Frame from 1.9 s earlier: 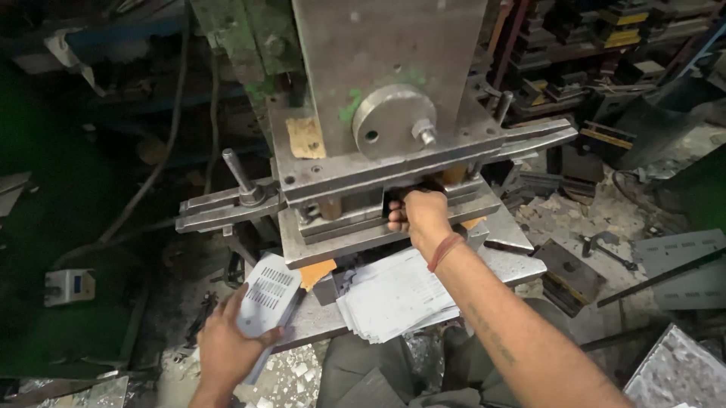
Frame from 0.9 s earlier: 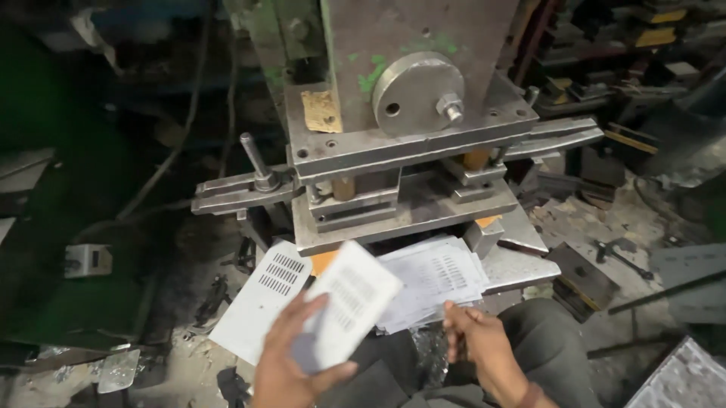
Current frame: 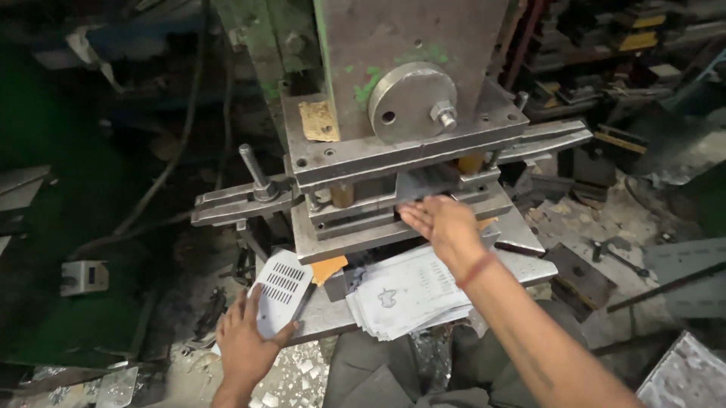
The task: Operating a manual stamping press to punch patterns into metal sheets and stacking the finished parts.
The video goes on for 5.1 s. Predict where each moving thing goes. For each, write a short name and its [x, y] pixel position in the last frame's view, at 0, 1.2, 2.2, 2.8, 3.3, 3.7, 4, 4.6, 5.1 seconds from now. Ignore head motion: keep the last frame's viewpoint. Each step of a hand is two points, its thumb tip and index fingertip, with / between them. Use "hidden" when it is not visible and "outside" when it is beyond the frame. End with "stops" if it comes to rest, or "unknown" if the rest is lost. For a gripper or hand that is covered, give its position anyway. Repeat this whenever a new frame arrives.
slotted metal sheet: [425, 185] [424, 179] [415, 280] [412, 284] [409, 288] [409, 288] [409, 288] [409, 288] hidden
slotted metal sheet: [276, 297] [276, 297] [259, 312] [414, 259] [426, 180] [427, 178] [422, 181] [422, 187] [417, 290]
slotted metal sheet: hidden hidden [289, 300] [289, 300] [289, 300] [289, 300] [289, 300] [279, 303] [344, 312]
left hand: [295, 328]/[257, 287] [295, 325]/[258, 286] [275, 380]/[243, 322] [354, 324]/[308, 266] [297, 319]/[264, 283] [297, 319]/[263, 283] [302, 328]/[262, 284] [268, 360]/[234, 302] [342, 382]/[311, 315]
right hand: [428, 200]/[428, 201] [421, 199]/[408, 193] [452, 299]/[442, 308] [448, 276]/[433, 273] [427, 198]/[412, 194] [424, 196]/[411, 190] [417, 196]/[407, 196] [427, 197]/[415, 189] [456, 306]/[448, 316]

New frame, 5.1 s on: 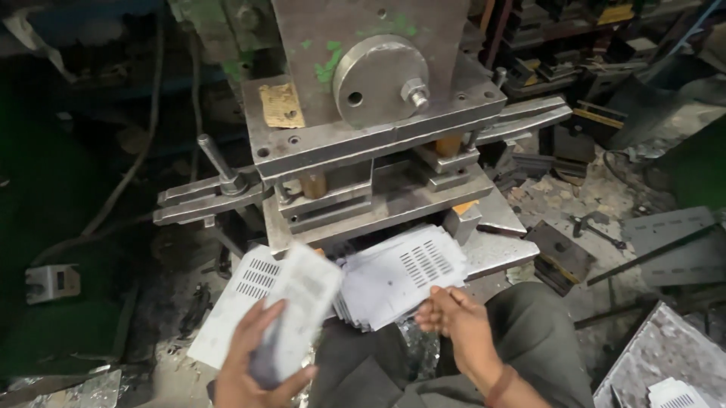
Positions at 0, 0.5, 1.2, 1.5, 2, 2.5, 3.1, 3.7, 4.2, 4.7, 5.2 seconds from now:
slotted metal sheet: [293, 317] [393, 253] [404, 167] [403, 167] [401, 169] [400, 172] [395, 279] stops
slotted metal sheet: [234, 306] [234, 306] [234, 306] [234, 306] [251, 292] [219, 324] [375, 304] [405, 173] stops
slotted metal sheet: hidden hidden hidden hidden hidden [261, 296] [261, 296] [261, 296] [261, 296] [261, 296] [241, 317]
left hand: [321, 375]/[287, 309] [370, 327]/[322, 256] [278, 319]/[242, 280] [276, 318]/[241, 280] [263, 325]/[227, 276] [248, 370]/[206, 319] [382, 357]/[368, 288] [291, 321]/[240, 280] [292, 317]/[243, 280] [285, 332]/[240, 279] [246, 365]/[214, 313]
right hand: [437, 290]/[429, 300] [431, 265]/[418, 268] [406, 180]/[395, 177] [404, 181]/[393, 179] [405, 184]/[392, 180] [396, 183]/[389, 193] [406, 342]/[400, 330] [407, 185]/[402, 188] [407, 181]/[398, 178] [406, 185]/[394, 182] [411, 179]/[402, 179]

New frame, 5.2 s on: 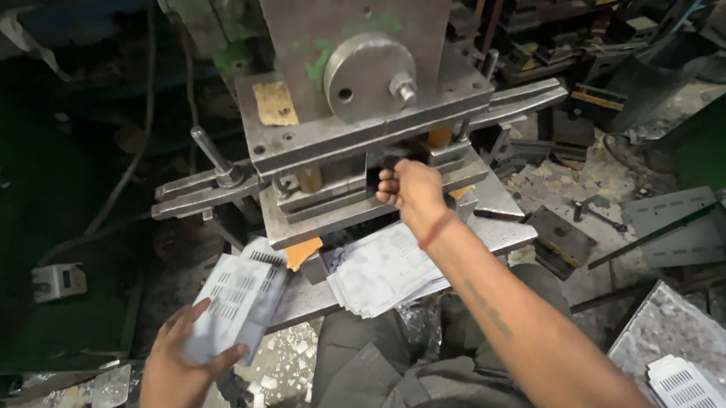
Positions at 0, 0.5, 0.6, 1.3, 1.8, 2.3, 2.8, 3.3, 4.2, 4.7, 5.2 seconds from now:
slotted metal sheet: [394, 158] [406, 263] [386, 269] [386, 269] [386, 269] [386, 269] [386, 269] hidden hidden hidden hidden
slotted metal sheet: [228, 308] [326, 308] [363, 296] [395, 180] [396, 152] [393, 158] [394, 159] [404, 262] [386, 270] stops
slotted metal sheet: [268, 272] [268, 272] [268, 272] [268, 272] [268, 272] [249, 290] [242, 290] [257, 321] [399, 196] [394, 154] [396, 157]
left hand: [242, 358]/[208, 307] [348, 376]/[326, 305] [376, 360]/[354, 288] [279, 319]/[228, 279] [281, 315]/[236, 282] [254, 320]/[208, 272] [255, 338]/[207, 275] [270, 390]/[239, 318] [306, 313]/[272, 266] [269, 311]/[220, 287] [276, 330]/[228, 278]
right hand: [399, 168]/[390, 168] [436, 276]/[431, 293] [425, 296]/[423, 311] [411, 184]/[403, 181] [397, 170]/[387, 165] [392, 173]/[380, 169] [397, 168]/[382, 164] [438, 279]/[431, 290] [434, 204]/[422, 206] [401, 169]/[391, 165] [398, 175]/[386, 171]

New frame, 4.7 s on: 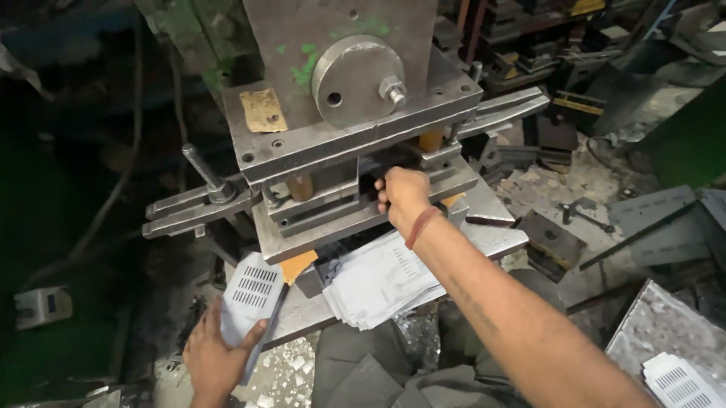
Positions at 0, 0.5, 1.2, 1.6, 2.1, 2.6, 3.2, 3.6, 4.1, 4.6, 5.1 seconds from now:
slotted metal sheet: [386, 165] [387, 168] [393, 242] [380, 282] [380, 282] [380, 282] [380, 282] [380, 282] hidden hidden hidden
slotted metal sheet: [248, 299] [248, 301] [185, 355] [350, 301] [379, 202] [387, 169] [388, 165] [386, 172] [392, 263] [387, 271] [382, 278]
slotted metal sheet: hidden hidden [242, 311] [242, 311] [242, 311] [242, 311] [239, 313] [217, 338] [220, 330] [375, 287] [385, 171]
left hand: [264, 325]/[215, 303] [272, 344]/[222, 293] outside/[176, 362] [365, 371]/[339, 290] [280, 325]/[255, 288] [265, 328]/[229, 303] [264, 353]/[214, 308] [250, 384]/[197, 339] [252, 389]/[204, 336] [402, 375]/[348, 270] [278, 334]/[229, 296]
right hand: [393, 180]/[383, 176] [390, 186]/[378, 182] [433, 262]/[425, 265] [406, 329]/[398, 319] [407, 200]/[397, 205] [390, 184]/[377, 182] [387, 184]/[374, 182] [393, 183]/[379, 180] [436, 282]/[424, 292] [412, 305]/[396, 296] [394, 183]/[386, 182]

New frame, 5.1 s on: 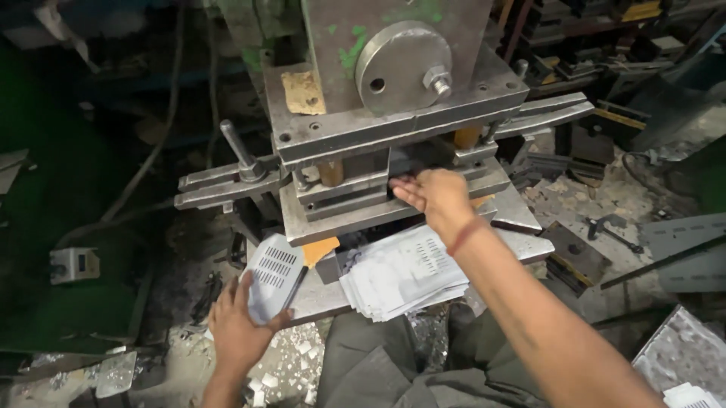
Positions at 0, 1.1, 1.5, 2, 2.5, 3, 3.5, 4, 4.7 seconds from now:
slotted metal sheet: [417, 162] [415, 162] [416, 164] [426, 264] [416, 275] [416, 275] [416, 275] [416, 275] hidden
slotted metal sheet: [269, 281] [229, 289] [222, 314] [315, 301] [416, 234] [422, 158] [421, 159] [417, 162] [418, 245]
left hand: [291, 316]/[247, 274] [240, 342]/[207, 292] [237, 371]/[198, 322] [324, 375]/[296, 302] [353, 302]/[320, 247] [293, 314]/[246, 272] [295, 320]/[248, 269] [265, 322]/[236, 267] [276, 321]/[227, 288]
right hand: [420, 177]/[412, 176] [418, 176]/[405, 173] [419, 174]/[407, 175] [453, 283]/[450, 307] [458, 247]/[445, 256] [421, 176]/[413, 170] [418, 176]/[410, 174] [421, 176]/[409, 171] [457, 266]/[451, 275]

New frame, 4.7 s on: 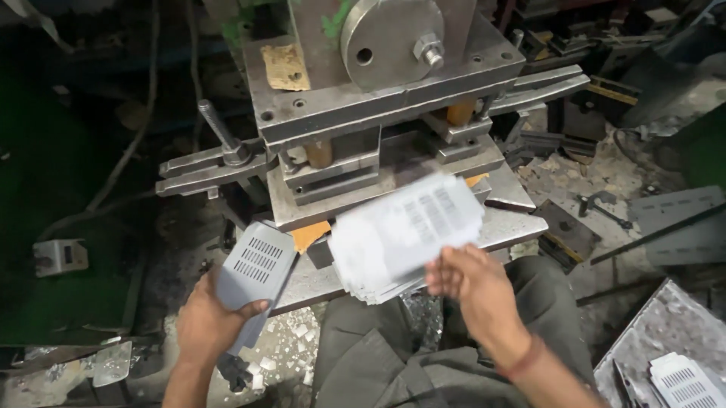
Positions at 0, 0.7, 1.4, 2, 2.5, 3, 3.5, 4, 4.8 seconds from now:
slotted metal sheet: [406, 230] [401, 259] [401, 259] [401, 259] [401, 259] [401, 259] [401, 259] [401, 259] hidden
slotted metal sheet: [252, 274] [238, 302] [417, 198] [411, 142] [416, 141] [412, 138] [408, 144] [399, 169] [448, 239]
slotted metal sheet: hidden hidden [251, 274] [256, 272] [258, 271] [257, 272] [260, 271] [242, 301] [377, 305]
left hand: [267, 309]/[216, 278] [217, 304]/[191, 275] [248, 293]/[235, 265] [276, 298]/[231, 266] [275, 297]/[231, 265] [275, 299]/[229, 265] [275, 309]/[226, 260] [226, 304]/[210, 271] [339, 297]/[335, 265]
right hand: [449, 250]/[442, 259] [407, 324]/[405, 332] [444, 207]/[440, 205] [414, 156]/[402, 153] [410, 155]/[398, 155] [406, 155]/[397, 154] [410, 161]/[397, 155] [425, 169]/[420, 178] [409, 306]/[398, 308]

